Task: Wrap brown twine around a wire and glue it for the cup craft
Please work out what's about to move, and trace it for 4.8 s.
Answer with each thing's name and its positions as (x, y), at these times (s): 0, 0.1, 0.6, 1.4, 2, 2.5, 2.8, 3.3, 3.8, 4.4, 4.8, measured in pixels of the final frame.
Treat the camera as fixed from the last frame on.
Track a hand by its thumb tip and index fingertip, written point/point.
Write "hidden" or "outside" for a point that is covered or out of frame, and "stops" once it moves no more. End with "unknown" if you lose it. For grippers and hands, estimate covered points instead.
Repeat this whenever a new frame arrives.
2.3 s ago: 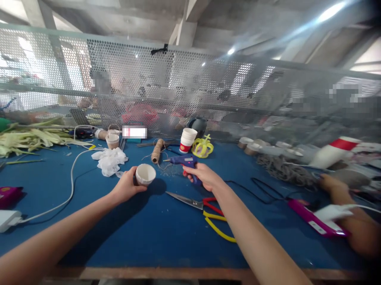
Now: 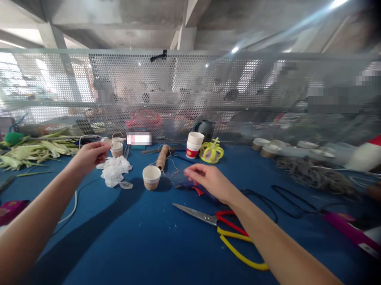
thin metal wire: hidden (123, 158) (164, 187) (159, 188) (131, 152) (138, 156) (163, 181) (170, 185) (167, 231) (167, 232) (157, 244)
thin metal wire: hidden (123, 158) (174, 162) (168, 166) (169, 140) hidden hidden hidden hidden hidden hidden
left hand: (114, 149)/(109, 152) (125, 159)/(119, 162) (161, 197)/(156, 203) (157, 196)/(152, 202) (133, 164)/(131, 170) (138, 168)/(136, 174) (151, 194)/(152, 190) (141, 194)/(147, 194) (166, 214)/(164, 223) (168, 219)/(163, 222) (161, 210)/(157, 210)
right hand: (185, 171)/(184, 173) (174, 164)/(171, 164) (159, 180)/(161, 182) (157, 187)/(156, 182) (155, 156)/(154, 154) (153, 148)/(151, 150) (176, 150)/(173, 150) (191, 167)/(189, 167) (167, 202)/(159, 199) (162, 209)/(162, 217) (152, 219)/(154, 229)

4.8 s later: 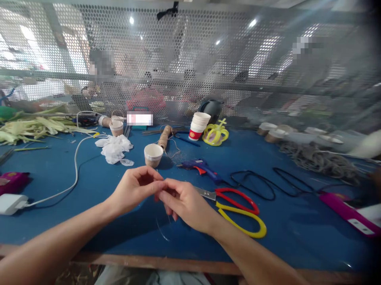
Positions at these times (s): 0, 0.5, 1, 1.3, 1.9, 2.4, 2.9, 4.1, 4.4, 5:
thin metal wire: (161, 212) (149, 203) (150, 196) (145, 188) (158, 184) (158, 186) (159, 184) (160, 191) (156, 193) (156, 184)
left hand: (166, 183)/(161, 183) (160, 174)/(161, 176) (155, 168)/(154, 172) (141, 153)/(141, 157) (158, 172)/(154, 177) (157, 171)/(156, 175) (158, 171)/(159, 173) (158, 173)/(159, 176) (153, 166)/(152, 171) (145, 158)/(143, 162)
right hand: (156, 190)/(158, 200) (156, 191)/(155, 199) (155, 191)/(154, 198) (154, 188)/(153, 187) (155, 193)/(153, 189) (157, 189)/(154, 193) (156, 188)/(155, 196) (157, 183)/(152, 193) (161, 179)/(149, 193) (158, 178)/(152, 192)

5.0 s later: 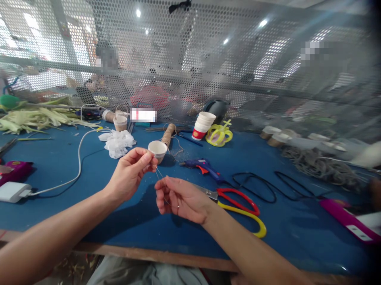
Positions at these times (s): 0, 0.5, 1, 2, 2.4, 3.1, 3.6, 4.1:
thin metal wire: (162, 180) (160, 174) (153, 172) (154, 171) (153, 170) (153, 170) (151, 169) (148, 167)
left hand: (153, 154)/(150, 157) (151, 153)/(149, 157) (143, 143)/(141, 148) (140, 141)/(137, 144) (139, 139)/(135, 143) stops
right hand: (164, 175)/(157, 188) (163, 177)/(163, 187) (157, 183)/(156, 176) (160, 183)/(158, 178) (160, 183)/(157, 180) (159, 183)/(158, 183) (159, 184)/(157, 189) (156, 185)/(155, 188)

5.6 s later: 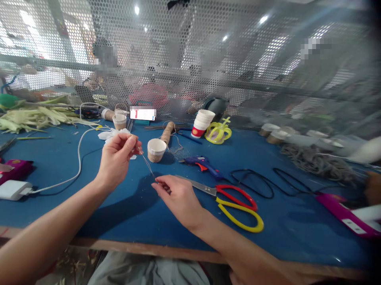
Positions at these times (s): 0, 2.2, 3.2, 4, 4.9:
thin metal wire: (149, 167) (138, 169) (142, 170) (159, 174) (160, 165)
spool of brown twine: (168, 132) (167, 131) (155, 132) stops
blue-handled pliers: (185, 132) (185, 132) (180, 126) (184, 138) (178, 166)
left hand: (137, 137)/(134, 140) (155, 166)/(158, 171) (155, 167)/(160, 170) (165, 173)/(165, 182) (161, 168)/(163, 177)
right hand: (155, 183)/(154, 183) (164, 133)/(165, 132) (179, 134)/(182, 131) (194, 157)/(189, 158) (179, 181)/(172, 159)

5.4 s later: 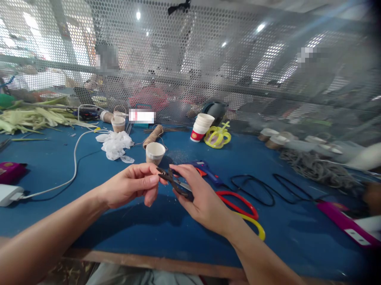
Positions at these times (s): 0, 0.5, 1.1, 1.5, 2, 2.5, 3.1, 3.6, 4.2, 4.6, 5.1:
thin metal wire: (158, 176) (158, 176) (158, 176) (157, 174) (156, 175) (156, 176) (156, 177) (157, 176) (146, 193) (144, 191) (147, 178)
left hand: (158, 177)/(163, 184) (158, 179)/(162, 185) (157, 177)/(160, 183) (156, 175)/(160, 181) (156, 177)/(159, 182) (155, 178)/(159, 184) (157, 179)/(160, 185) (156, 174)/(158, 179) (160, 175)/(157, 179) (159, 173)/(152, 178) (157, 174)/(151, 179)
right hand: (180, 191)/(169, 167) (180, 191)/(170, 170) (179, 190)/(170, 174) (180, 190)/(172, 171) (179, 191)/(171, 173) (179, 192)/(170, 175) (180, 190)/(171, 180) (175, 189)/(169, 173) stops

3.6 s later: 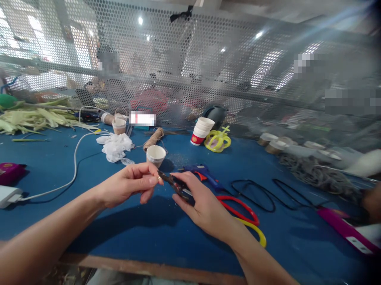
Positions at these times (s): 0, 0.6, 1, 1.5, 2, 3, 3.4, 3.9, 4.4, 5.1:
thin metal wire: (158, 180) (147, 197) (145, 195) (147, 181) (147, 174) (139, 190) (140, 185) (135, 191) (129, 199) (131, 204)
blue-handled pliers: (174, 183) (176, 183) (174, 181) (174, 183) (173, 177) (181, 166) (179, 169) (175, 172) (176, 178) (180, 176)
left hand: (157, 178)/(158, 183) (161, 179)/(157, 183) (159, 177)/(153, 182) (158, 178)/(151, 183) (158, 175)/(151, 177) (159, 177)/(153, 174) (157, 179)/(151, 179) (157, 167)/(152, 172) (157, 170)/(152, 175) (158, 171)/(157, 180)
right hand: (175, 194)/(170, 177) (176, 191)/(172, 179) (175, 190)/(172, 177) (175, 192)/(171, 179) (176, 188)/(173, 174) (180, 173)/(180, 165) (178, 176)/(178, 167) (176, 180)/(175, 172) (174, 184)/(172, 175) (177, 183)/(174, 174)

